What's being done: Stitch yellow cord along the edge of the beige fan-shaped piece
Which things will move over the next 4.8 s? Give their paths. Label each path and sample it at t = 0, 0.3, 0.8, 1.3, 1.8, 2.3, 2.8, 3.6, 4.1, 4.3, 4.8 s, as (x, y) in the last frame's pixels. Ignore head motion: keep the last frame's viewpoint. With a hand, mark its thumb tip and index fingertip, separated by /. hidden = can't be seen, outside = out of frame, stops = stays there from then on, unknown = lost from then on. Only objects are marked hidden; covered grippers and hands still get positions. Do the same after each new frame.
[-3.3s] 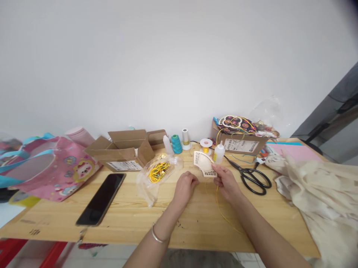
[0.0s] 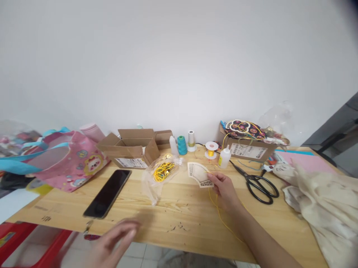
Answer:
beige fan-shaped piece: (200, 174) (204, 171) (197, 174) (201, 181) (200, 182) (201, 181) (200, 182) (199, 176) (199, 177) (196, 175) (194, 175)
long yellow cord: (219, 212) (221, 207) (212, 195) (213, 195) (212, 196) (213, 197) (214, 200) (217, 203) (223, 205) (220, 199) (215, 198)
right hand: (208, 174)/(210, 179) (211, 173)/(211, 174) (212, 176)/(209, 174) (209, 181)/(205, 178) (209, 180)/(205, 178) (208, 179)/(205, 178) (206, 180)/(203, 175) (208, 178)/(206, 175) (210, 176)/(213, 181) (225, 171)/(228, 182) (216, 170)/(215, 174)

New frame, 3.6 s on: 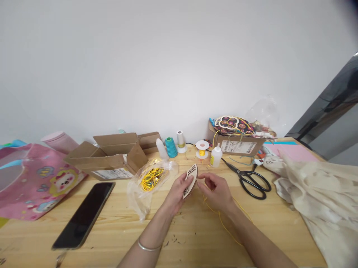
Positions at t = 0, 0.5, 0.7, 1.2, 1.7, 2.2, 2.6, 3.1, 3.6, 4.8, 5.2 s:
beige fan-shaped piece: (191, 181) (191, 182) (188, 180) (185, 180) (187, 181) (184, 176) (185, 176) (188, 181) (188, 181) (188, 178) (184, 176)
long yellow cord: (211, 208) (218, 211) (214, 205) (209, 204) (211, 202) (205, 202) (206, 204) (209, 209) stops
left hand: (194, 177)/(196, 173) (194, 178)/(197, 176) (189, 175)/(195, 173) (185, 175)/(194, 172) (187, 175)/(195, 172) (184, 173)/(190, 167) (187, 175)/(187, 168) (188, 176)/(194, 171) (190, 177)/(195, 171) (192, 180)/(190, 168) (186, 177)/(187, 165)
right hand: (200, 182)/(198, 178) (202, 180)/(205, 185) (217, 174)/(221, 185) (208, 173)/(207, 177) (206, 175)/(203, 180) (196, 183)/(196, 181) (199, 182)/(194, 181) (202, 182)/(199, 184) (200, 184)/(198, 186) (210, 173)/(207, 174) (203, 175)/(204, 179)

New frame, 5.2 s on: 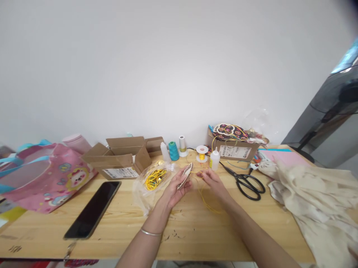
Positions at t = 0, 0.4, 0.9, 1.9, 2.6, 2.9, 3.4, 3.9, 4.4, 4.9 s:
beige fan-shaped piece: (185, 176) (186, 176) (207, 190) (158, 214) (200, 193) (202, 200) (195, 184) (188, 187) (196, 191) (187, 194)
long yellow cord: (208, 205) (207, 193) (215, 196) (212, 163) (230, 186) (199, 175) (210, 155) (199, 159) (194, 171) (198, 169)
left hand: (187, 176)/(188, 166) (187, 179)/(184, 167) (196, 181)/(203, 175) (177, 189)/(176, 197) (200, 178)/(202, 185) (199, 173)/(201, 173) (190, 165)/(194, 164) (192, 167)/(197, 168) (197, 176)/(200, 179) (193, 169)/(189, 183)
right hand: (202, 174)/(203, 178) (218, 153)/(219, 157) (195, 165)/(197, 168) (247, 136)/(246, 136) (196, 170)/(195, 181) (205, 168)/(200, 173) (204, 163)/(197, 162) (195, 168)/(188, 168) (191, 164)/(194, 174) (186, 185)/(185, 185)

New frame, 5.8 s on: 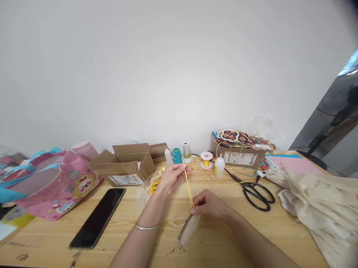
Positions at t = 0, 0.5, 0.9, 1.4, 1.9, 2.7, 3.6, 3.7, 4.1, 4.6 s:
beige fan-shaped piece: (189, 227) (191, 205) (193, 208) (195, 193) (198, 200) (197, 196) (203, 200) (201, 198) (194, 199) (201, 200)
long yellow cord: (189, 188) (195, 188) (195, 187) (195, 184) (201, 177) (197, 188) (204, 179) (207, 180) (200, 188) (197, 187)
left hand: (187, 166)/(189, 167) (190, 177)/(186, 183) (198, 196)/(200, 195) (194, 187)/(194, 186) (198, 186)/(201, 186) (194, 187)/(195, 185) (199, 188)/(194, 183) (199, 189)/(197, 184) (198, 188)/(199, 189) (197, 191)/(199, 192)
right hand: (192, 212)/(191, 213) (194, 195)/(198, 201) (193, 191)/(195, 195) (198, 183)/(196, 185) (197, 183)/(196, 184) (201, 190)/(199, 192) stops

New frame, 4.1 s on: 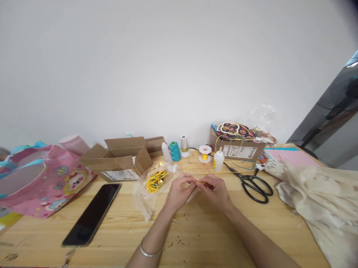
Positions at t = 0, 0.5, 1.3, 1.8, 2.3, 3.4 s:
beige fan-shaped piece: (193, 194) (200, 194) (197, 198) (194, 197) (200, 196) (200, 189)

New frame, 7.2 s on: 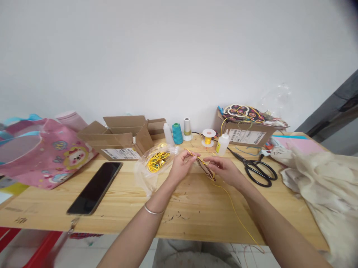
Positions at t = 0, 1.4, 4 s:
beige fan-shaped piece: (205, 169) (205, 161) (191, 159)
long yellow cord: (229, 198) (228, 202) (211, 197)
left hand: (196, 156)/(197, 156) (200, 158)/(208, 170) (194, 158)/(197, 159)

